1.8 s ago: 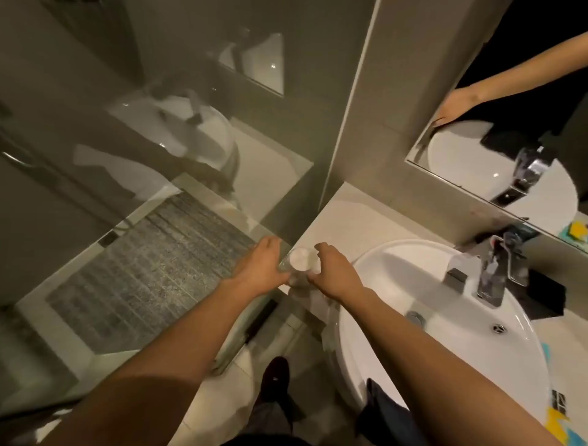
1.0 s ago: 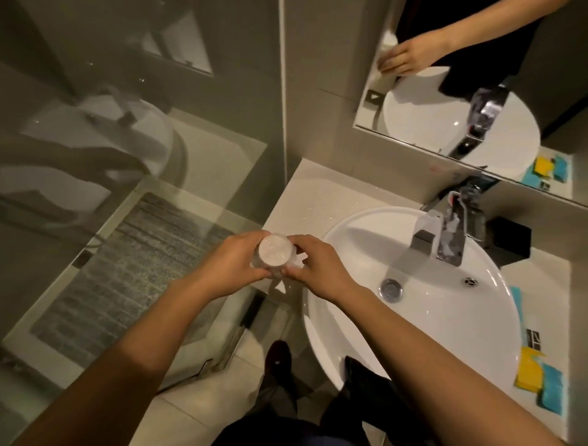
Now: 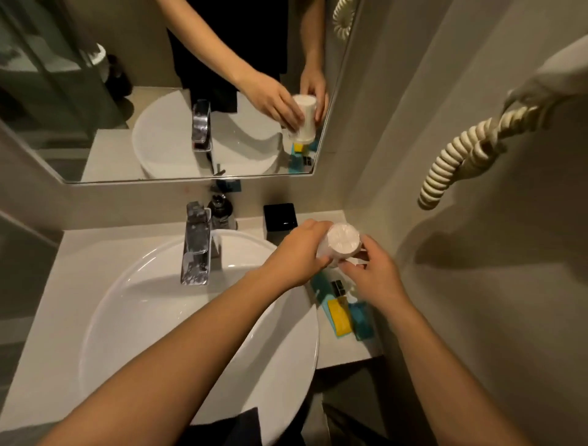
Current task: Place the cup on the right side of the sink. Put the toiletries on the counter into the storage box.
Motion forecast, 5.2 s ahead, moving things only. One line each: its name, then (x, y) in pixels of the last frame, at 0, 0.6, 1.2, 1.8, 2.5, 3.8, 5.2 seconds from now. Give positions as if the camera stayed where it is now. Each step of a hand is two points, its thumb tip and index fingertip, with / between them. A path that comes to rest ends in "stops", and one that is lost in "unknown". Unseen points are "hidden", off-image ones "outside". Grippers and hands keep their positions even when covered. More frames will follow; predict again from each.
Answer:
plastic-wrapped white cup: (339, 244) (337, 211) (334, 214) (326, 222) stops
long turquoise toiletry packet: (322, 292) (322, 292) (322, 292) (322, 292) (317, 286) (271, 200) (271, 198)
left hand: (334, 259)/(333, 227) (326, 220)/(326, 208) (320, 219)/(321, 209) (267, 264)/(257, 253) (262, 256)/(235, 238) stops
right hand: (338, 261)/(344, 236) (333, 229)/(338, 213) (333, 233)/(342, 220) (336, 282)/(339, 274) (313, 282)/(322, 276) (278, 201)/(279, 201) (337, 295)/(344, 289)

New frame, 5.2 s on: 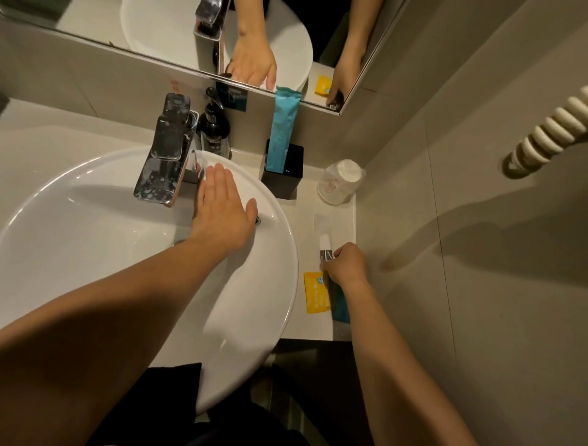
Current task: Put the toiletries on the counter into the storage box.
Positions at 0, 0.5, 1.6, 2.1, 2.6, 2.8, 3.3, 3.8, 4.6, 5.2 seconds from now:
translucent white packet with black label: (325, 253) (346, 181) (297, 147) (299, 139) stops
yellow sachet: (317, 292) (317, 292) (317, 292) (317, 292) (312, 279) (320, 207) (279, 160) (275, 163) stops
right hand: (323, 266)/(333, 261) (346, 184)/(346, 183) (303, 153)/(302, 158) (317, 274)/(325, 267) (321, 264)/(322, 267) (336, 201)/(333, 206) (294, 155)/(292, 157) (293, 164)/(290, 170) (351, 240)/(344, 235) (344, 291)/(345, 282)

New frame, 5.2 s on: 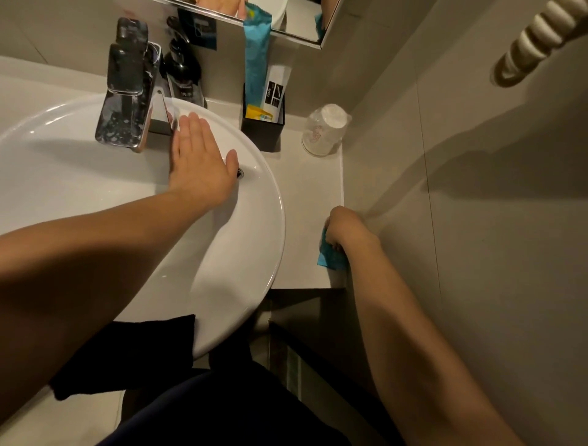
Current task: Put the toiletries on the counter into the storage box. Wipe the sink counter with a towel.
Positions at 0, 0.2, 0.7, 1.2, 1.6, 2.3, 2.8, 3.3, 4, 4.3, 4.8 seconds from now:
small turquoise sachet: (330, 250) (325, 241) (276, 81) (253, 103) (254, 117) hidden hidden hidden hidden hidden hidden
dark navy towel: (129, 354) (129, 354) (129, 354) (129, 354) (129, 354) (129, 354) (21, 423) hidden outside outside outside
left hand: (229, 151)/(194, 120) (231, 150)/(196, 119) (231, 150)/(198, 118) (230, 149)/(196, 116) (231, 150)/(198, 117) (144, 268)/(144, 260) (109, 344)/(99, 330) outside outside outside (18, 106)/(8, 62)
right hand: (333, 242)/(333, 234) (334, 229)/(335, 227) (300, 60)/(292, 61) (263, 107)/(262, 115) (263, 98)/(260, 96) (183, 289)/(195, 282) (164, 340)/(181, 332) (38, 248)/(53, 246) outside (8, 74)/(2, 57) (57, 128)/(81, 97)

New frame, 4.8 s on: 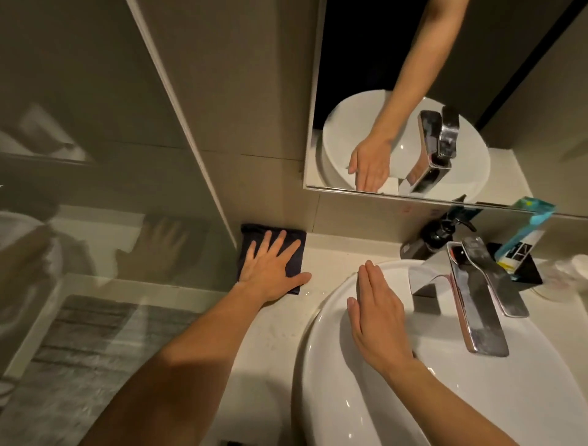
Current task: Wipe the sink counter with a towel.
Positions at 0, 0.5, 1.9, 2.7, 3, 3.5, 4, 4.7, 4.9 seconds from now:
dark navy towel: (272, 257) (269, 257) (268, 441) (307, 245) (302, 258) (288, 306) (268, 370) (271, 407) (273, 413)
left hand: (309, 273)/(296, 237) (286, 264)/(285, 242) (253, 434)/(271, 431) (323, 246)/(328, 240) (314, 260)/(315, 252) (302, 317)/(305, 304) (281, 396)/(288, 376) outside/(290, 427) outside

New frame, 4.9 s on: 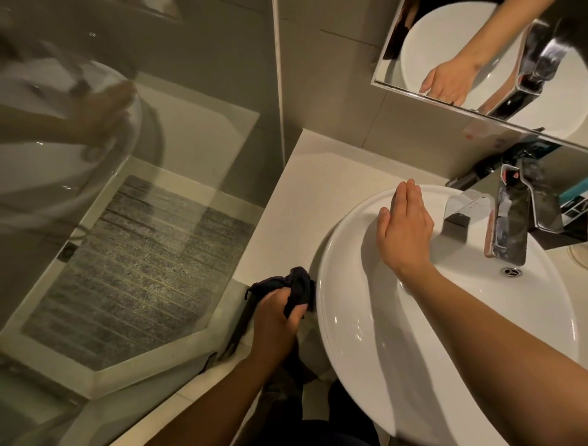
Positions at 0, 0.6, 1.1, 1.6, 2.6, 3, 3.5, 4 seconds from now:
dark navy towel: (287, 292) (319, 203) (414, 161) (367, 182) (291, 327) (350, 350) (467, 441) (419, 437)
left hand: (302, 305)/(299, 305) (317, 188)/(320, 182) (416, 163)/(408, 167) (375, 187)/(378, 192) (284, 308)/(296, 301) (324, 317)/(346, 295) (437, 423)/(433, 386) (386, 433)/(373, 386)
right hand: (389, 210)/(406, 188) (388, 209)/(405, 188) (386, 210)/(406, 185) (387, 210)/(406, 187) (349, 279)/(345, 255) (404, 324)/(355, 330) (536, 440)/(521, 435) outside/(481, 423)

